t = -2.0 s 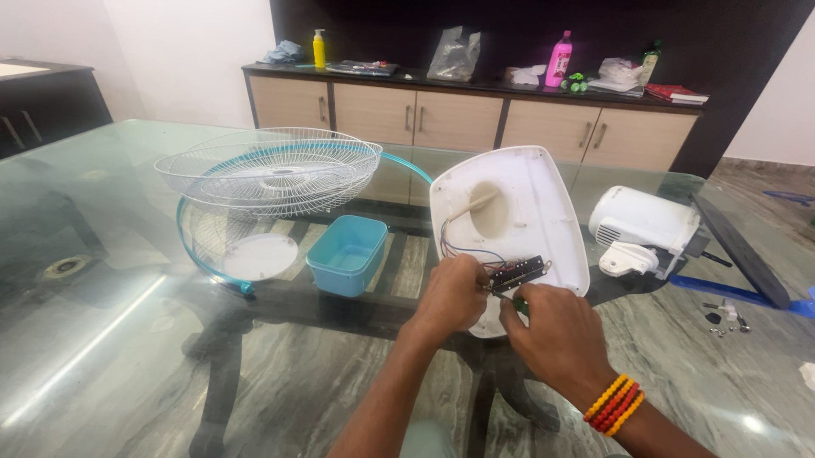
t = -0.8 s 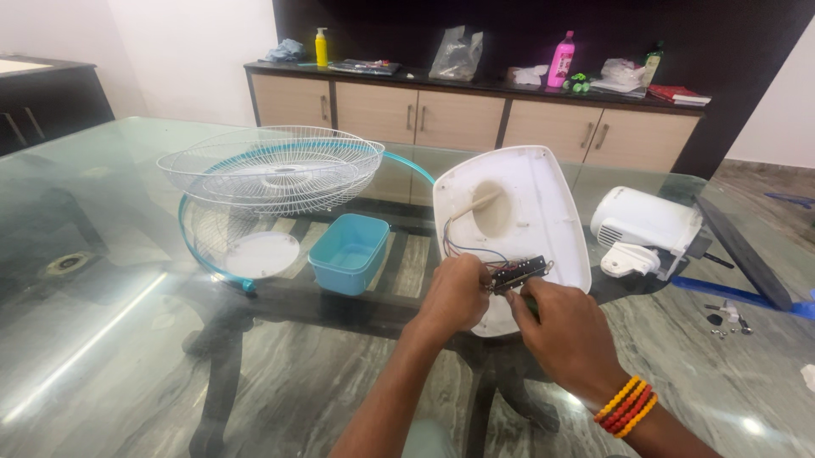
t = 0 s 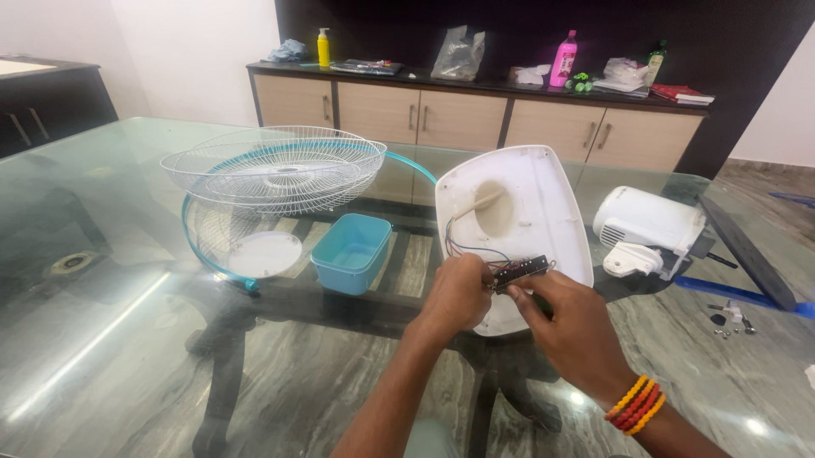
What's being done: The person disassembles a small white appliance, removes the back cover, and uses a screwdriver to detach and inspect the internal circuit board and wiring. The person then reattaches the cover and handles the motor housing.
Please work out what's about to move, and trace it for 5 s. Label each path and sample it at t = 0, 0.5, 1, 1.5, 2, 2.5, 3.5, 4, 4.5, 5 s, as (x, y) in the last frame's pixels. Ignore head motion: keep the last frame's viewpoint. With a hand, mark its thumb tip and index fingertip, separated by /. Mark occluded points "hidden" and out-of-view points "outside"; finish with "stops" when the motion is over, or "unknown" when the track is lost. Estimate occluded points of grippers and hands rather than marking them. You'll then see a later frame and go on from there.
green-handled screwdriver: (536, 302) (532, 303) (533, 303) (539, 308) (537, 307) (565, 294) (505, 317) (509, 319) (646, 316) (754, 325)
right hand: (512, 297)/(519, 290) (511, 300)/(513, 289) (520, 306)/(528, 292) (522, 307)/(522, 291) (523, 312)/(527, 298) (540, 289)/(544, 310) (499, 327)/(505, 323) (497, 331)/(505, 329) (626, 322)/(640, 328) (724, 330)/(738, 332)

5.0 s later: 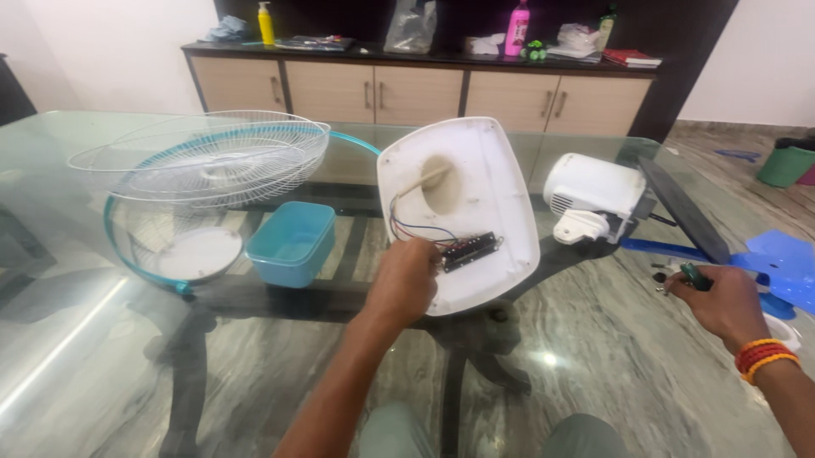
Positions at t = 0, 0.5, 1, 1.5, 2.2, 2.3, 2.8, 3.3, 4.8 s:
green-handled screwdriver: (695, 277) (693, 277) (519, 250) (495, 257) (498, 246) (503, 245) (514, 240) (518, 237) (530, 241)
switch board with blue buttons: (467, 251) (463, 252) (458, 249) (453, 253) (453, 245) (456, 243) (465, 247) (476, 246) (489, 252)
left hand: (428, 267)/(435, 263) (425, 265)/(429, 262) (433, 267)/(421, 256) (415, 265)/(417, 261) (419, 258)/(417, 248) (416, 256)/(417, 252) (430, 252)/(422, 260) (453, 261)/(444, 259) (481, 288)/(469, 246)
right hand: (670, 286)/(682, 285) (666, 276)/(684, 278) (494, 249)/(499, 236) (477, 268)/(482, 244) (476, 261)/(477, 233) (479, 259)/(480, 232) (491, 247)/(493, 254) (505, 233)/(515, 266) (511, 224)/(513, 253)

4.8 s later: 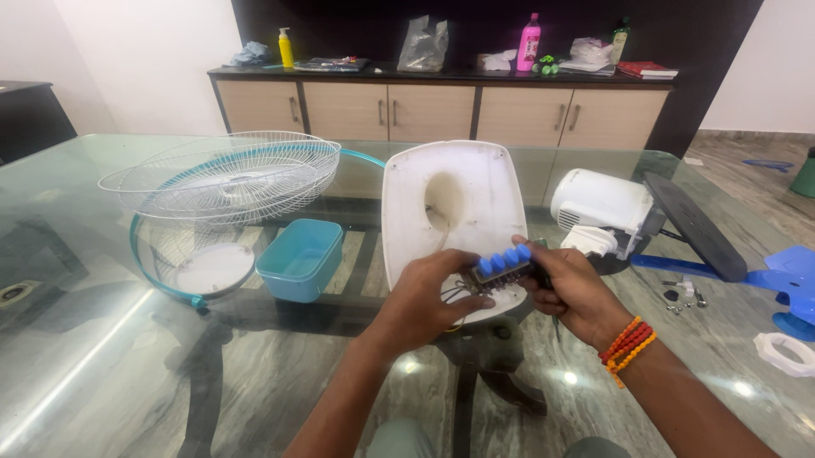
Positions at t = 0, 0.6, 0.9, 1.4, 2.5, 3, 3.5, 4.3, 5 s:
green-handled screwdriver: (542, 258) (540, 262) (532, 264) (532, 266) (521, 263) (535, 266) (538, 268) (500, 294) (510, 287)
switch board with blue buttons: (500, 270) (470, 235) (479, 237) (482, 244) (455, 246) (456, 247) (462, 255) (468, 263) (464, 263)
left hand: (492, 306)/(481, 263) (459, 258)/(457, 239) (461, 250)/(469, 247) (456, 241)/(475, 256) (440, 237)/(453, 246) (442, 238)/(452, 251) (450, 241)/(465, 254) (461, 250)/(466, 261) (459, 250)/(462, 263)
right hand: (523, 241)/(525, 271) (524, 244)/(502, 258) (506, 258)/(493, 265) (498, 263)/(499, 268) (500, 264)/(494, 277) (497, 267)/(511, 290) (495, 267)/(501, 270) (464, 300)/(466, 294) (474, 288)/(483, 286)

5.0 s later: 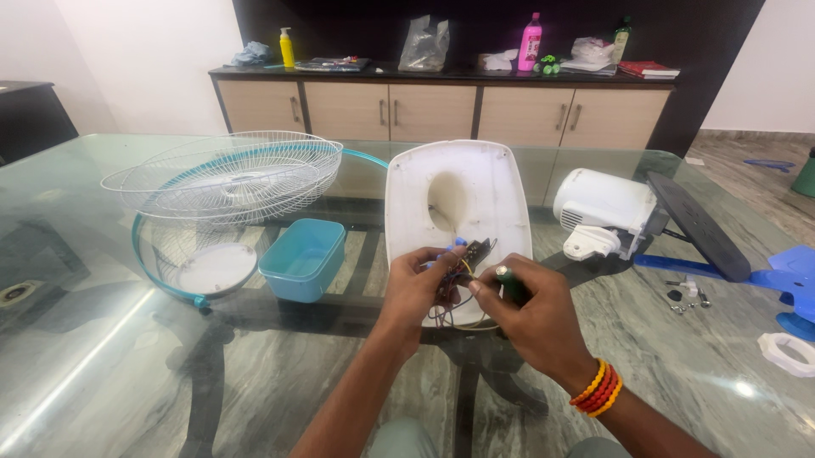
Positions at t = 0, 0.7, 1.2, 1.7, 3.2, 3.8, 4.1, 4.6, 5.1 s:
right hand: (475, 288)/(485, 286) (475, 287)/(471, 289) (485, 279)/(481, 280) (478, 286)/(476, 287) (476, 293)/(484, 281) (474, 293)/(476, 284) (471, 294)/(470, 282) (472, 296)/(467, 285) (471, 298)/(467, 294)

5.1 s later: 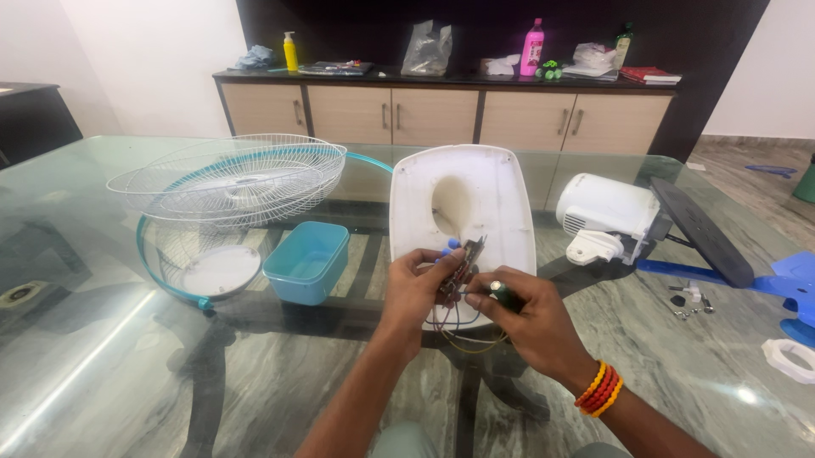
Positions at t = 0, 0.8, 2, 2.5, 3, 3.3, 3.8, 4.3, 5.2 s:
green-handled screwdriver: (506, 296) (508, 295) (506, 297) (520, 281) (526, 277) (521, 277) (520, 275) (525, 272) (527, 270)
switch board with blue buttons: (460, 266) (460, 266) (455, 258) (458, 261) (470, 269) (472, 272) (472, 272) (474, 272) (481, 273)
left hand: (458, 253)/(454, 262) (459, 254)/(455, 260) (451, 245)/(452, 253) (457, 249)/(456, 253) (471, 257)/(467, 262) (474, 259)/(468, 263) (477, 262)/(466, 264) (478, 264)/(466, 263) (485, 269)/(472, 263)
right hand: (472, 301)/(469, 297) (476, 301)/(476, 304) (475, 307)/(475, 312) (489, 284)/(486, 286) (497, 281)/(488, 282) (490, 282)/(483, 288) (491, 281)/(485, 287) (498, 278)/(496, 289) (506, 283)/(508, 295)

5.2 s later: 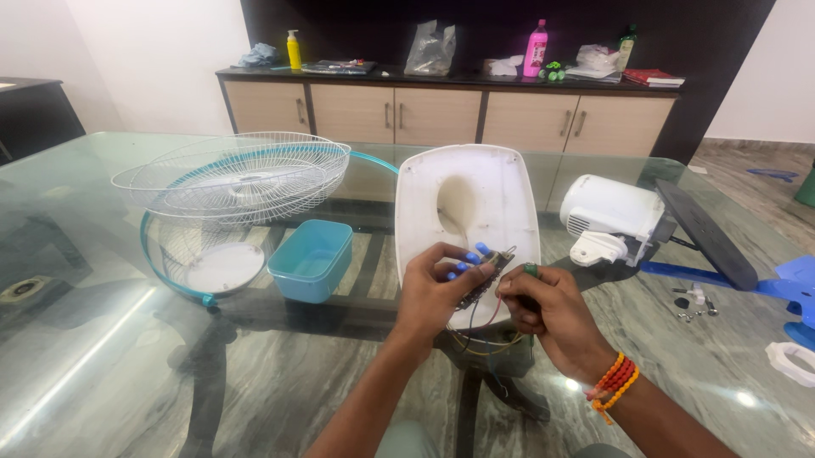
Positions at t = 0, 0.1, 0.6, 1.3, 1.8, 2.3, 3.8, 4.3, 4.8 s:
green-handled screwdriver: (530, 271) (531, 271) (531, 271) (537, 280) (549, 271) (510, 297) stops
switch board with blue buttons: (484, 274) (484, 274) (467, 265) (464, 260) (467, 260) (472, 262) (478, 259) (471, 263) (471, 264)
left hand: (488, 269)/(475, 263) (488, 270)/(475, 263) (467, 251)/(468, 256) (455, 251)/(461, 249) (464, 258)/(457, 253) (470, 262)/(459, 254) (480, 265)/(465, 254) (470, 262)/(461, 254) (469, 262)/(460, 255)
right hand: (509, 284)/(511, 296) (507, 282)/(511, 296) (505, 280)/(505, 292) (511, 290)/(514, 300) (513, 274)/(515, 275) (471, 305)/(474, 310) (483, 306)/(480, 310) (476, 311)/(486, 321) (483, 309)/(486, 318)

